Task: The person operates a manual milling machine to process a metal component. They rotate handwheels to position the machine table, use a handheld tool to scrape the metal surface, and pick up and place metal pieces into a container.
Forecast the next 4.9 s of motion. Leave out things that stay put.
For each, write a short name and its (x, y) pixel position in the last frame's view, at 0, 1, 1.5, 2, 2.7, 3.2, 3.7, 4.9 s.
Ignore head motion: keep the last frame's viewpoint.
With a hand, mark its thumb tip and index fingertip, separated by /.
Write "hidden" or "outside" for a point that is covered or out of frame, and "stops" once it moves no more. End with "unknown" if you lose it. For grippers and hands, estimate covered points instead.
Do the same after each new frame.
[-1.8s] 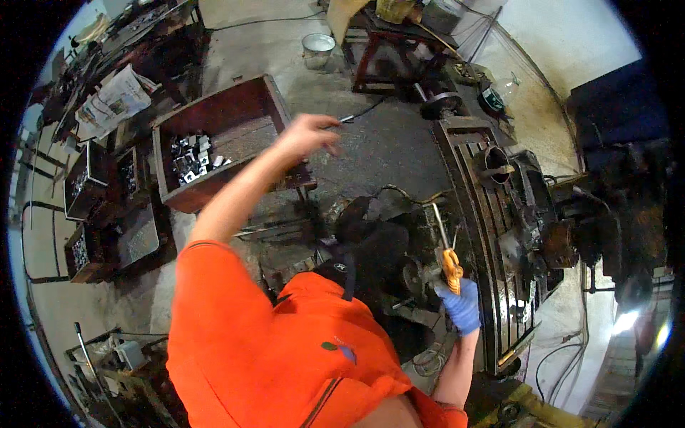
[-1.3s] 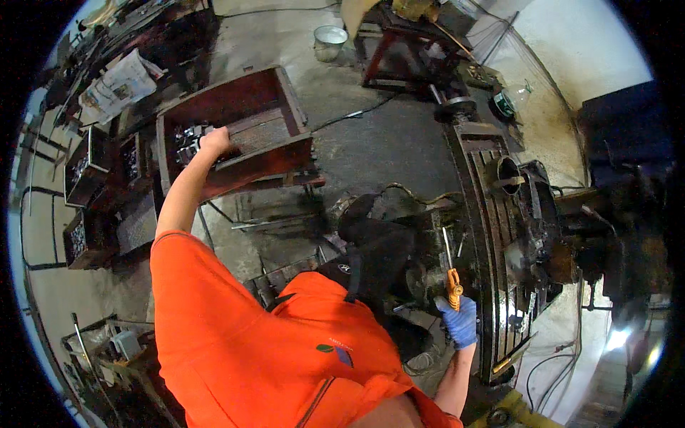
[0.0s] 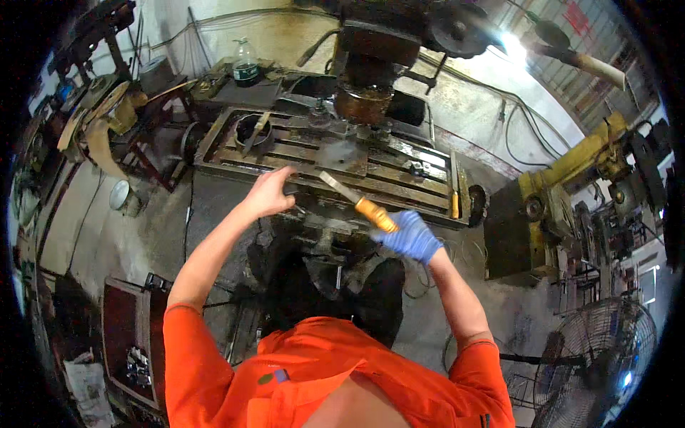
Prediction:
orange air blow gun: (370, 211) (383, 218) stops
long machine feed lever: (573, 58) (573, 58) (573, 58) (544, 118) (526, 138) (523, 148) (517, 151) (534, 127)
small metal block: (295, 171) (343, 140) (346, 132) (345, 132) (323, 135) (188, 199) hidden hidden
left hand: (290, 197)/(294, 173) (341, 148)/(341, 140) (345, 138)/(340, 127) (346, 140)/(340, 131) (326, 141)/(324, 131) (193, 205)/(191, 195) (119, 364)/(116, 364) (145, 393)/(138, 383)
right hand: (374, 236)/(383, 230) (399, 242)/(406, 239) (525, 157)/(532, 145) (581, 162)/(572, 151) (559, 182)/(538, 177) (530, 175)/(540, 165) (522, 166)/(530, 163) (566, 166)/(560, 150)

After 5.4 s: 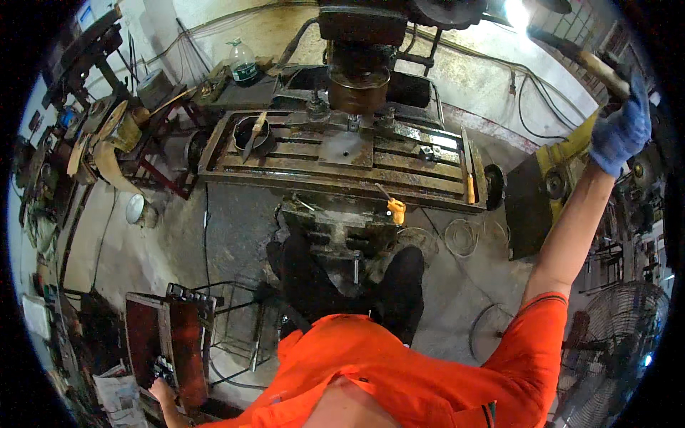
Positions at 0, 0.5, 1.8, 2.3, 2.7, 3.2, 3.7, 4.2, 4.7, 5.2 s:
orange air blow gun: (396, 210) (396, 210) (369, 226) (403, 190) (395, 208) stops
long machine feed lever: (578, 55) (590, 38) (590, 38) (590, 38) (590, 38) (590, 38) (564, 57) (549, 101) (543, 107) (551, 108)
small metal block: hidden (128, 279) (295, 201) (340, 138) (346, 134) (352, 124) (347, 123) (350, 124) hidden hidden
left hand: (165, 385)/(161, 382) (123, 270)/(125, 270) (292, 203)/(293, 200) (336, 146)/(337, 136) (344, 140)/(343, 132) (351, 131)/(343, 122) (354, 130)/(347, 120) (353, 131)/(340, 128) (269, 138)/(259, 121) (241, 145)/(241, 143)
right hand: (619, 96)/(621, 89) (391, 220)/(395, 215) (373, 249)/(396, 242) (393, 203)/(399, 196) (406, 230)/(413, 226) (486, 211)/(490, 205) (644, 104)/(623, 87) (602, 149)/(576, 144) (597, 160)/(572, 142) (594, 155)/(575, 138)

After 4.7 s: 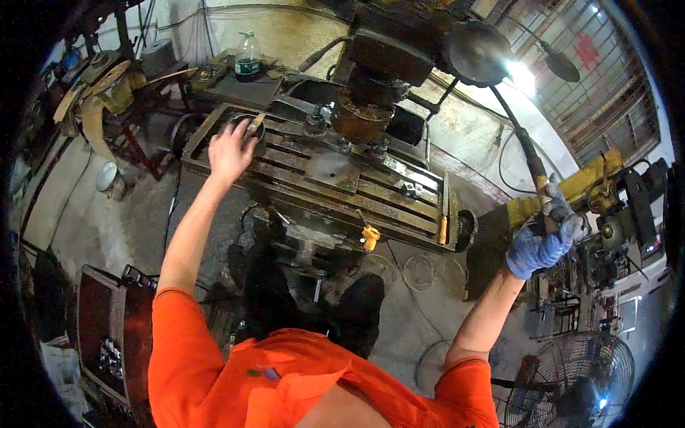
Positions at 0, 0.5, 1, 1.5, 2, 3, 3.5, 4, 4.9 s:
long machine feed lever: (537, 171) (539, 168) (537, 165) (536, 164) (531, 172) (510, 178) (514, 180) (526, 172) (582, 102)
wooden-handled oil brush: (252, 127) (238, 134) (220, 140) (240, 131) (325, 148) (237, 129) (237, 134) stops
left hand: (259, 141)/(253, 121) (228, 141)/(228, 138) (207, 137)/(206, 134) (225, 130)/(228, 134) (318, 144)/(317, 144) (229, 144)/(228, 135) (191, 161)/(184, 149) (108, 332)/(104, 332) (125, 347)/(134, 338)
right hand: (572, 221)/(552, 202) (571, 217)/(556, 199) (569, 215)/(554, 199) (567, 212)/(553, 197) (564, 221)/(544, 206) (531, 228)/(514, 224) (538, 230)/(522, 210) (559, 226)/(538, 215) (556, 217)/(564, 202)

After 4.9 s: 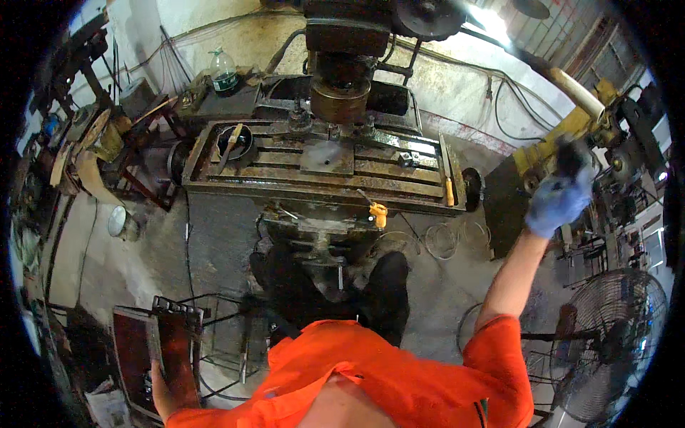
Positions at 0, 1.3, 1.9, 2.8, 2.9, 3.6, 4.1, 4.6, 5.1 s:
orange air blow gun: (378, 214) (368, 179) (350, 226) (378, 210) (379, 212) stops
long machine feed lever: (551, 73) (551, 73) (551, 73) (551, 73) (551, 73) (551, 73) (533, 110) (532, 106) (524, 115)
small metal block: hidden (114, 302) (251, 199) (330, 142) (329, 142) (330, 131) stops
left hand: (161, 364)/(170, 354) (110, 312)/(112, 302) (241, 197)/(247, 189) (326, 149)/(327, 138) (327, 149)/(326, 140) (336, 136)/(329, 126) (337, 137)/(325, 135) (336, 137)/(327, 132) (332, 136)/(325, 128)
right hand: (559, 157)/(563, 141) (373, 194)/(382, 194) (358, 241)/(375, 237) (376, 218)/(385, 214) (379, 219)/(388, 215) (598, 80)/(592, 58) (577, 154)/(561, 139) (575, 152)/(553, 129) (563, 157)/(546, 135)

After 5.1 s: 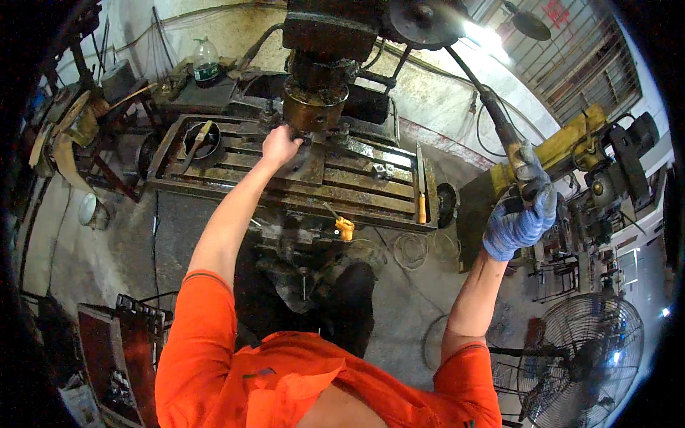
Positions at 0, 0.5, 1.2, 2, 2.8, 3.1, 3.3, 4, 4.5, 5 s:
orange air blow gun: (345, 227) (345, 227) (345, 227) (345, 227) (345, 227) (345, 227) (348, 224) (327, 187) (321, 210) (380, 199)
long machine feed lever: (510, 139) (496, 144) (498, 155) (510, 146) (561, 87) (571, 66) stops
small metal block: (303, 137) (196, 182) hidden hidden hidden hidden hidden hidden hidden hidden
small metal block: hidden hidden hidden hidden (64, 285) (137, 214) (158, 207) (177, 207) (209, 226) (294, 153)
left hand: (300, 142)/(294, 133) (206, 186)/(206, 171) (105, 356)/(98, 353) (130, 373)/(124, 374) (58, 293)/(60, 280) (121, 215)/(126, 205) (147, 206)/(151, 198) (177, 212)/(177, 200) (207, 225)/(209, 216) (290, 165)/(295, 147)
right hand: (547, 189)/(530, 162) (529, 193)/(516, 164) (499, 175)/(511, 174) (526, 181)/(526, 163) (602, 116)/(603, 103) (435, 221)/(435, 218) (352, 239)/(353, 234) (333, 203)/(348, 200) (326, 225)/(345, 224) (365, 219)/(370, 216)

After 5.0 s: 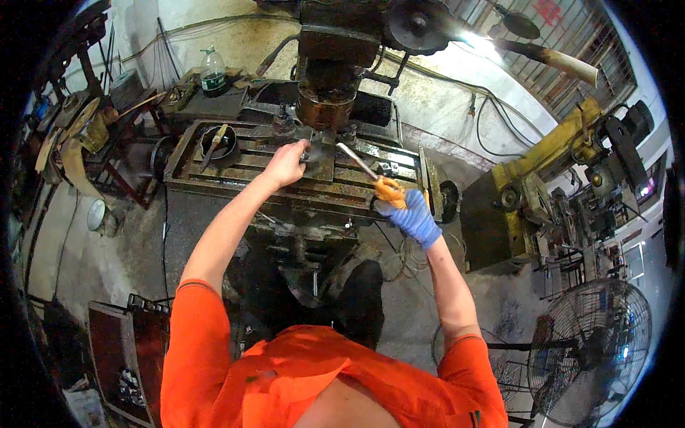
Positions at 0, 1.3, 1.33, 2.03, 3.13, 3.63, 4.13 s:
orange air blow gun: (387, 190) (354, 223) stops
long machine feed lever: (544, 56) (544, 56) (544, 56) (544, 56) (489, 120) (486, 132) (482, 142)
small metal block: (305, 154) (316, 142) (315, 142) (316, 139) (314, 140) (248, 178) (122, 238)
left hand: (302, 165)/(306, 149) (316, 153)/(317, 140) (316, 152)/(316, 141) (316, 148)/(308, 135) (314, 146)/(302, 143) (252, 184)/(253, 168) (129, 236)/(125, 226)
right hand: (374, 209)/(378, 208) (408, 229)/(411, 225) (410, 230)/(413, 226) (466, 189)/(468, 177) (543, 166)/(517, 156) (526, 177)/(511, 165) (514, 184)/(493, 177)

